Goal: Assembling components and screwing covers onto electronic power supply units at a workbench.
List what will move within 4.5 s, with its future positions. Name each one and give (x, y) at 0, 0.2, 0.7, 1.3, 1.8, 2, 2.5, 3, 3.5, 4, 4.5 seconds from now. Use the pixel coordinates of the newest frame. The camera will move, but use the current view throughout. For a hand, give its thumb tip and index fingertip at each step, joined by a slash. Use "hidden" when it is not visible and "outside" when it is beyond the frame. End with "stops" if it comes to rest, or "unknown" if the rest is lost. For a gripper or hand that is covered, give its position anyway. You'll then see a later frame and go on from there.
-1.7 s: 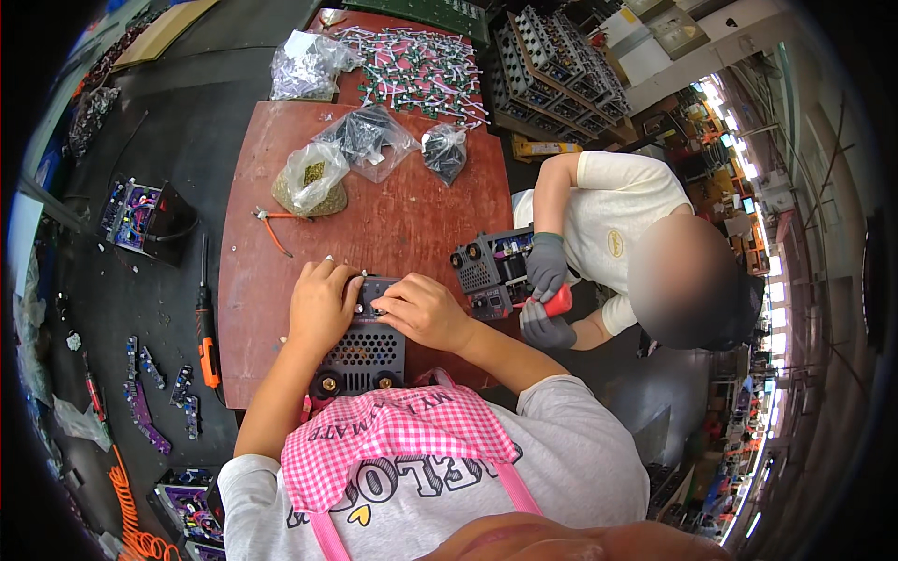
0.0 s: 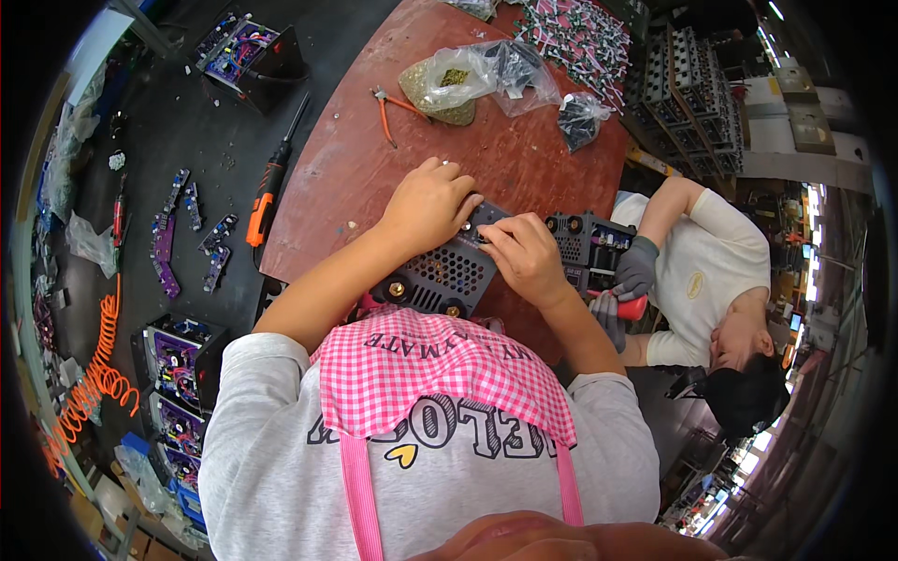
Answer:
grey power supply unit with two knobs: (443, 266) (443, 267) (442, 267) (447, 265) (452, 262) (455, 261) (463, 259) (476, 272) (470, 257) (485, 271) (487, 252)
small black control knob: (481, 236) (481, 234) (480, 234) (482, 236) (482, 236) (486, 238) (544, 256) (544, 256) (544, 256) (544, 256) hidden
left hand: (475, 201)/(468, 193) (474, 202)/(469, 193) (474, 200)/(469, 191) (472, 200)/(466, 194) (463, 199)/(468, 190) (459, 232)/(469, 210) (453, 234)/(460, 211) (446, 242)/(453, 215) (425, 193)/(426, 161) (446, 207)/(454, 195) (433, 298)/(444, 279)
right hand: (489, 248)/(488, 231) (488, 248)/(487, 230) (487, 244)/(487, 228) (485, 249)/(494, 227) (477, 284)/(482, 263) (481, 269)/(491, 236) (470, 274)/(480, 258) (460, 276)/(469, 262) (477, 275)/(494, 249) (521, 265)/(508, 244) (515, 307)/(512, 288)

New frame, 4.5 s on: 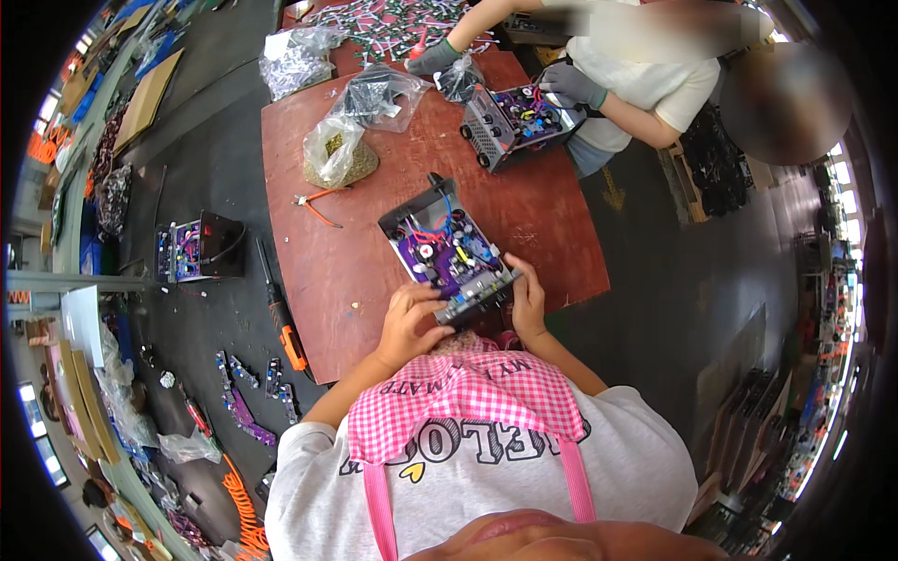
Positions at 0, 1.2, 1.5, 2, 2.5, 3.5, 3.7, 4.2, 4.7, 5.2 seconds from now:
grey power supply unit with two knobs: (446, 255) (457, 260) (452, 256) (414, 248) (413, 217) (431, 174) stops
open power supply unit with purple board: (298, 487) (298, 487) (298, 487) (298, 487) (298, 487) (298, 487) (298, 487) (309, 480) (318, 469) (390, 333)
left hand: (443, 318)/(438, 298) (440, 292)/(447, 289) (425, 282)/(431, 281) (335, 271)/(354, 265) (355, 242)/(387, 238) (330, 396)/(333, 387) (299, 492)/(297, 487) (278, 487)/(279, 486) (274, 474)/(267, 470) (345, 281)/(335, 278)
right hand: (521, 273)/(510, 259) (516, 288)/(520, 282) (498, 306)/(494, 288) (516, 271)/(516, 268) (646, 241)/(646, 238) (423, 310)/(414, 309) (363, 373)/(358, 373) (310, 461)/(330, 445) (361, 433)/(359, 437) (446, 335)/(430, 343)

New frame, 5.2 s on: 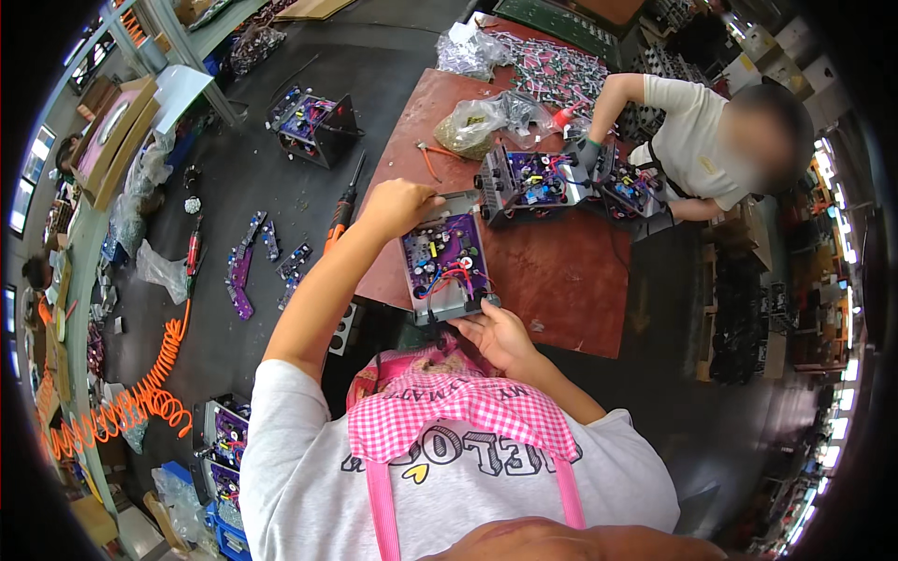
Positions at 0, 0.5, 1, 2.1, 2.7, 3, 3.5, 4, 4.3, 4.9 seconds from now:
open power supply unit with purple board: (445, 262) (450, 227) (459, 245) (458, 238) (449, 232) stops
orange and black electric screwdriver: (342, 213) (342, 213) (342, 213) (342, 213) (338, 234) (379, 244) (464, 219) (517, 267) (547, 278) (594, 271)
small purple circuit board: (295, 261) (295, 261) (295, 261) (295, 261) (295, 261) (295, 261) (295, 261) (300, 260) (305, 257) (420, 191)
left hand: (437, 202)/(427, 199) (364, 202)/(363, 197) (431, 217)/(444, 203) (399, 231)/(396, 227) (345, 251)/(331, 252) (371, 262)/(362, 252) (304, 256)/(293, 244) (295, 262)/(288, 260) (302, 266)/(293, 267) (394, 204)/(392, 193)
right hand: (482, 298)/(463, 300) (482, 287)/(462, 296) (466, 209)/(455, 202) (492, 224)/(491, 221) (451, 245)/(446, 238) (384, 261)/(389, 232) (473, 226)/(455, 208) (519, 298)/(518, 256) (560, 320)/(527, 275) (605, 304)/(573, 258)

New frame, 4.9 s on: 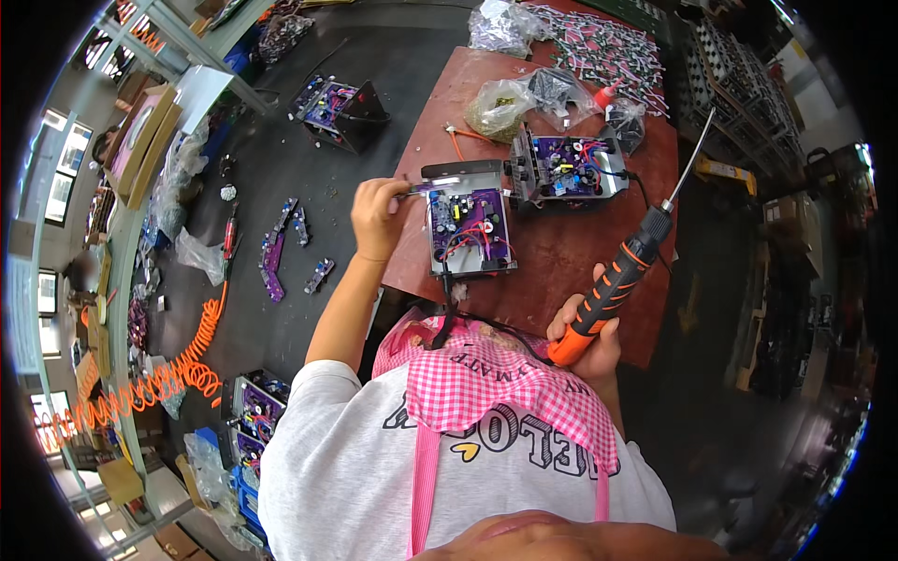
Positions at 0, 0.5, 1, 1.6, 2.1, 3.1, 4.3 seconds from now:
orange and black electric screwdriver: (615, 285) (611, 278) (605, 278) (594, 270) (553, 266) (507, 299) (524, 306)
small purple circuit board: (434, 185) (474, 182) stops
left hand: (411, 196)/(405, 187) (463, 191)/(454, 182) (460, 187)/(450, 181) (430, 171)/(420, 171) (330, 219)/(323, 218) (433, 174)/(441, 168) (462, 183)/(463, 172)
right hand: (622, 325)/(597, 265) (616, 314)/(602, 270) (613, 311)/(594, 271) (629, 309)/(590, 286) (590, 301)/(562, 273) (533, 347)/(535, 314) (552, 353)/(548, 324)

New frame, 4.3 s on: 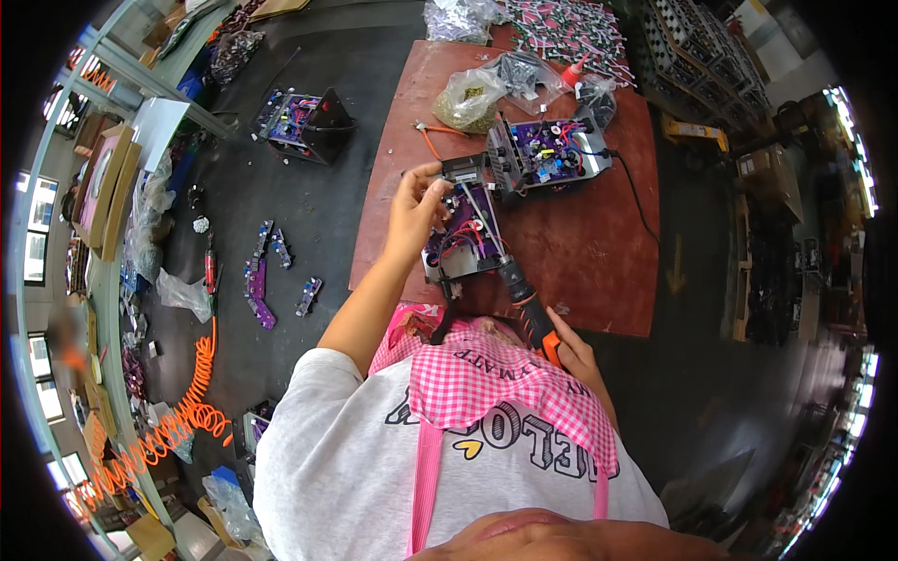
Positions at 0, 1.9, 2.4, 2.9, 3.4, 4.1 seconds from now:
orange and black electric screwdriver: (526, 300) (538, 285) (538, 284) (538, 284) (536, 292) (514, 290)
right hand: (559, 342)/(549, 312) (555, 309)/(554, 283) (556, 307)/(554, 281) (557, 305)/(555, 281) (565, 299)/(543, 284) (541, 307)/(522, 289)

